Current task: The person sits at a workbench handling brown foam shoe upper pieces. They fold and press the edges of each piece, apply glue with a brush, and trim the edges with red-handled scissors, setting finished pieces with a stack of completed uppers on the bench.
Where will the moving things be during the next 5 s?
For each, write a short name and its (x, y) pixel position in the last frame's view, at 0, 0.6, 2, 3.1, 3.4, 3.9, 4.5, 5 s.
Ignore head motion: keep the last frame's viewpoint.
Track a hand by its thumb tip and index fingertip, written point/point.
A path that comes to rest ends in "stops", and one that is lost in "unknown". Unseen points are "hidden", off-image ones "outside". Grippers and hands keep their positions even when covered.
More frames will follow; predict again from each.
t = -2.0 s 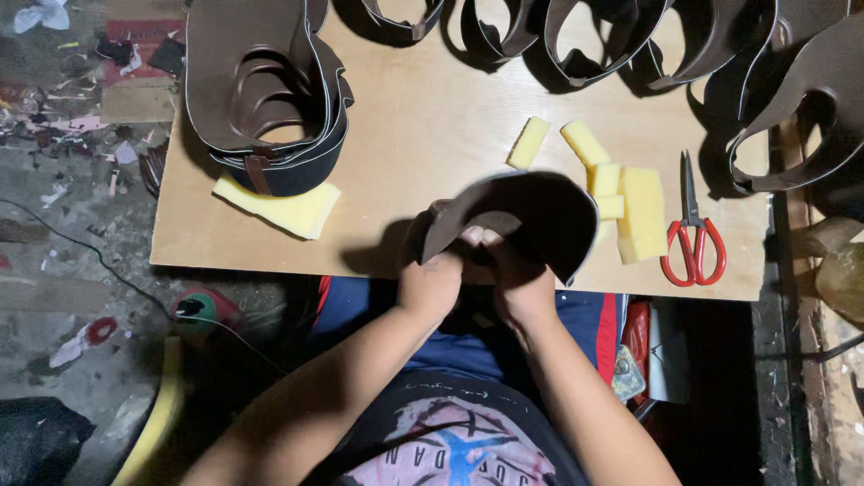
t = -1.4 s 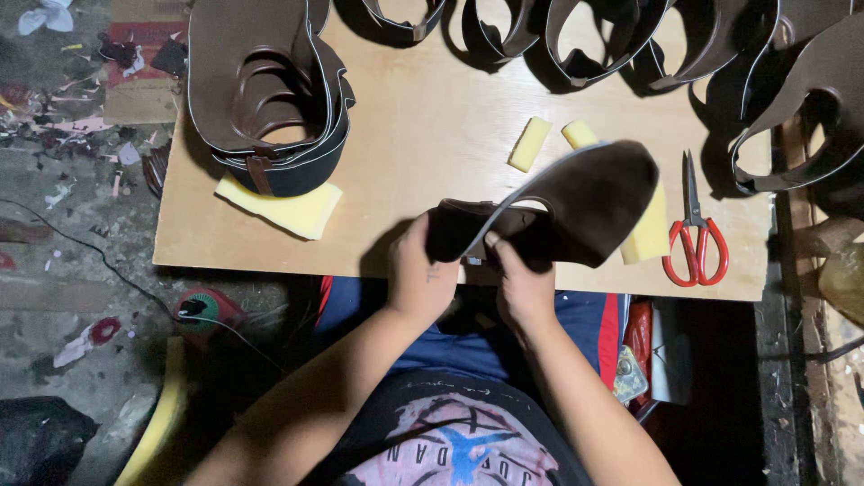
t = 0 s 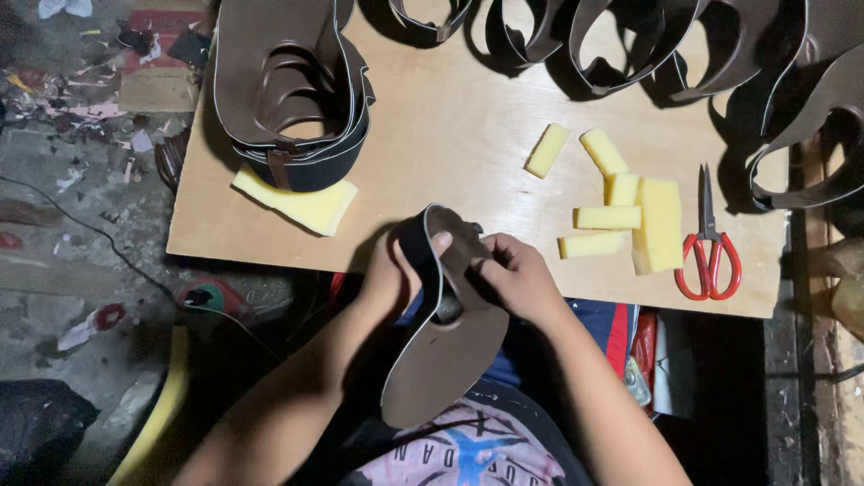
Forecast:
brown foam shoe upper: (443, 321) (423, 298) (412, 276) (441, 293) (430, 312) (430, 325) (420, 324) (409, 314)
left hand: (444, 241)/(440, 246) (439, 226)/(448, 233) (451, 253)/(460, 233) (449, 243)/(444, 238) (449, 253)/(442, 236) (441, 245)/(432, 232) (440, 242)/(429, 229) (444, 238)/(449, 236)
right hand: (474, 264)/(474, 257) (459, 238)/(462, 221) (471, 236)/(466, 224) (466, 246)/(482, 235) (465, 245)/(479, 223) (452, 255)/(459, 237) (455, 260)/(459, 252) (461, 276)/(462, 260)

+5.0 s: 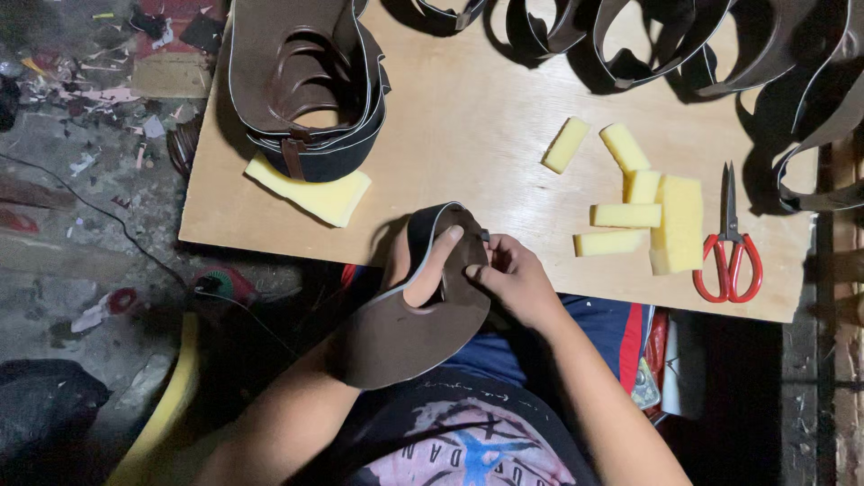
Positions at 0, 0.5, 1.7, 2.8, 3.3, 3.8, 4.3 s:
brown foam shoe upper: (419, 308) (455, 318) (485, 280) (473, 258) (531, 206) (560, 255) (567, 226)
left hand: (456, 233)/(462, 230) (468, 252)/(468, 245) (470, 252)/(472, 230) (475, 269)/(485, 252) (483, 231)/(479, 216) (492, 246)/(481, 224) (473, 242)/(471, 220)
right hand: (472, 271)/(474, 255) (484, 270)/(481, 258) (482, 258)/(498, 246) (499, 244)/(500, 246) (501, 235)/(506, 228) (497, 241)/(493, 234) (519, 240)/(516, 236)

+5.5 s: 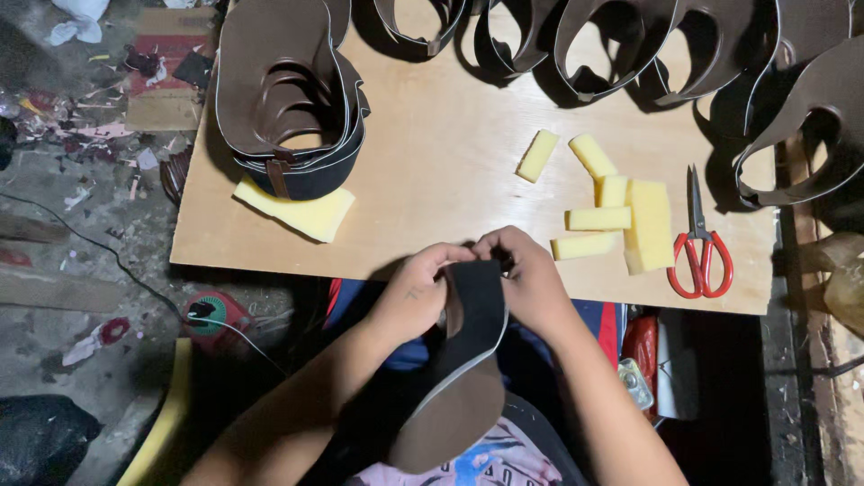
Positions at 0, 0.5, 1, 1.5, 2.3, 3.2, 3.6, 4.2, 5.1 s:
brown foam shoe upper: (462, 358) (455, 339) (431, 371) (432, 341) (431, 285) (549, 221) (540, 242) (535, 229) (546, 228)
left hand: (460, 274)/(471, 252) (435, 253)/(445, 242) (455, 265)/(459, 262) (415, 245)/(432, 244) (478, 297)/(489, 269) (478, 253)/(477, 251) (471, 259)/(469, 260) (432, 262)/(420, 245) (426, 232)/(413, 206)
right hand: (470, 262)/(483, 252) (473, 283)/(480, 269) (477, 297)/(482, 288) (477, 330)/(470, 307) (490, 271)/(488, 265) (499, 250)/(509, 233) (491, 258)/(493, 233) (518, 266)/(524, 247) (479, 308)/(484, 275)

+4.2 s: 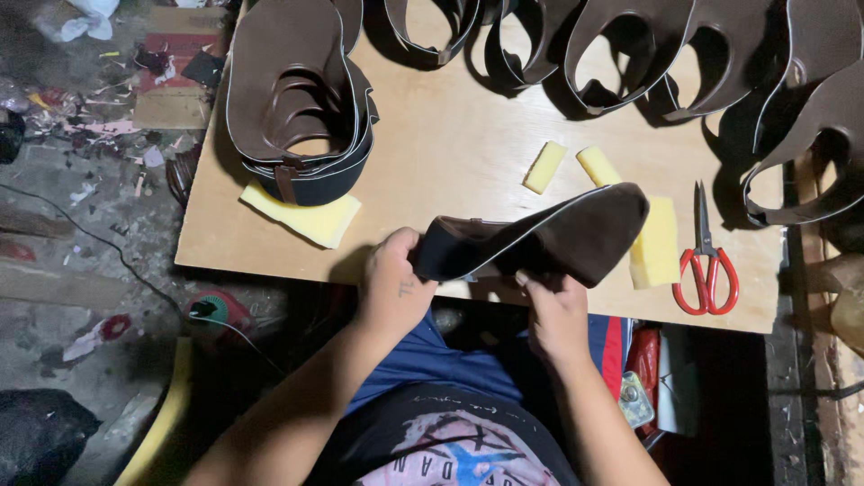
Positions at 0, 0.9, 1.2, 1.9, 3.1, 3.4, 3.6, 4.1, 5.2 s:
brown foam shoe upper: (540, 240) (551, 240) (551, 211) (405, 334) (434, 358) (428, 358) (428, 367) (425, 357) (296, 32)
left hand: (436, 270)/(425, 253) (432, 241)/(419, 214) (416, 249)/(424, 234) (440, 276)/(455, 273) (441, 274)/(447, 271) (452, 278)/(461, 277) (460, 283)/(457, 275) (460, 282)/(462, 268) (224, 106)/(186, 63)
right hand: (522, 277)/(529, 257) (482, 318)/(488, 284) (486, 309)/(508, 265) (511, 268)/(507, 246) (481, 299)/(479, 294) (478, 300)/(477, 295) (477, 299)/(475, 295) (469, 300)/(475, 295) (535, 291)/(538, 281)

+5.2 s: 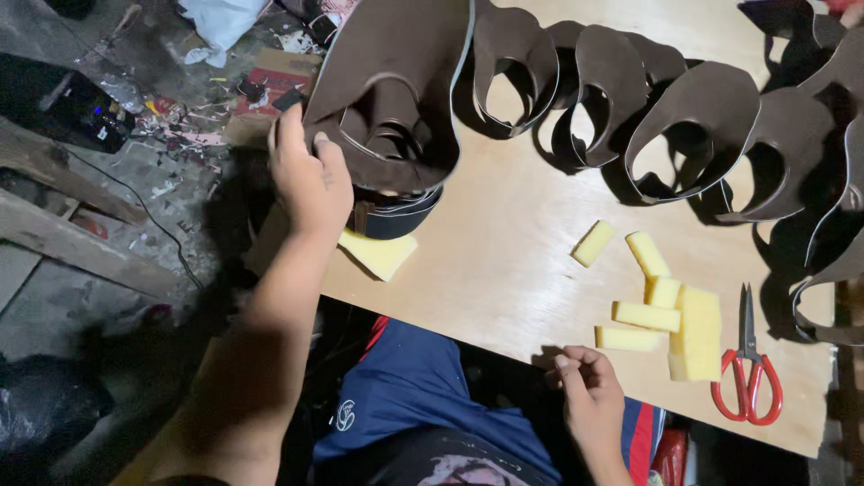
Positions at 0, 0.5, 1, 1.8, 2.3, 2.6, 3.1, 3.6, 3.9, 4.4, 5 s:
brown foam shoe upper: (391, 88) (378, 120) (377, 131) stops
brown foam shoe upper: (780, 24) (780, 24) (780, 24) (797, 10) outside (504, 200) (489, 255) (567, 305) (558, 311) (565, 314) (557, 297)
left hand: (319, 137)/(300, 98) (404, 195)/(409, 174) (447, 243)/(453, 229) (479, 266)/(473, 261) (483, 258)/(478, 249) (506, 303)/(480, 255) (484, 306)/(478, 278) (499, 325)/(497, 283) (495, 340)/(492, 300) (491, 359)/(501, 317) (496, 341)/(482, 283)
right hand: (563, 358)/(566, 349) (560, 366)/(561, 359) (574, 331)/(574, 326) (784, 47)/(808, 39) (749, 47)/outside (484, 338)/(491, 291) (715, 377)/(739, 367) (523, 387)/(513, 350) (509, 358)/(510, 343) (515, 333)/(523, 325) (731, 358)/(744, 353)

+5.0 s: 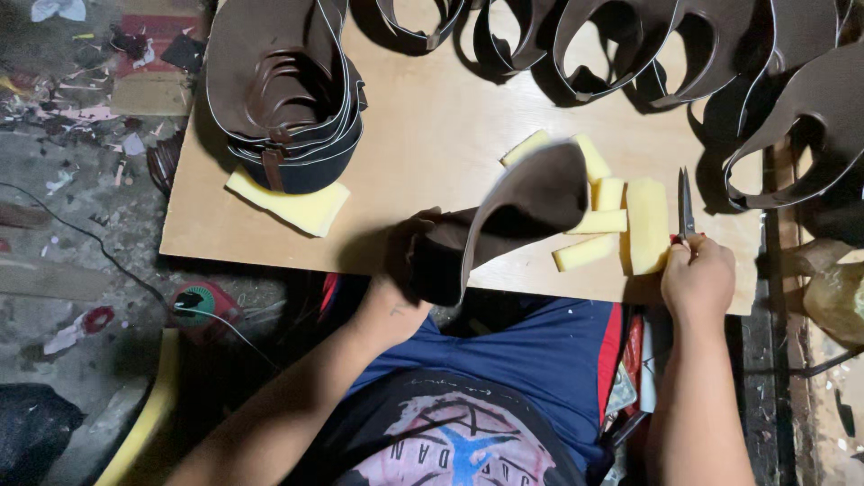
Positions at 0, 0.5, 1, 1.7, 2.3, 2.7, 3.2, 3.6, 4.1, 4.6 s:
brown foam shoe upper: (497, 223) (444, 192) (441, 208) (464, 229) (375, 166) (421, 188) (443, 193) (438, 193) (428, 208) (429, 198)
red-handled scissors: (687, 232) (688, 239) (542, 334) (498, 333) (636, 253) (672, 264) stops
left hand: (454, 277)/(428, 223) (440, 276)/(437, 270) (437, 246)/(416, 205) (443, 256)/(404, 220) (399, 250)/(391, 226) (418, 255)/(402, 232) (427, 261)/(412, 209) (427, 248)/(428, 225) (423, 230)/(431, 225) (447, 203)/(450, 191)
right hand: (677, 246)/(688, 238) (680, 261)/(713, 253) (563, 368)/(533, 342) (501, 361)/(490, 350) (624, 275)/(650, 272) (703, 262)/(715, 253) outside outside outside outside

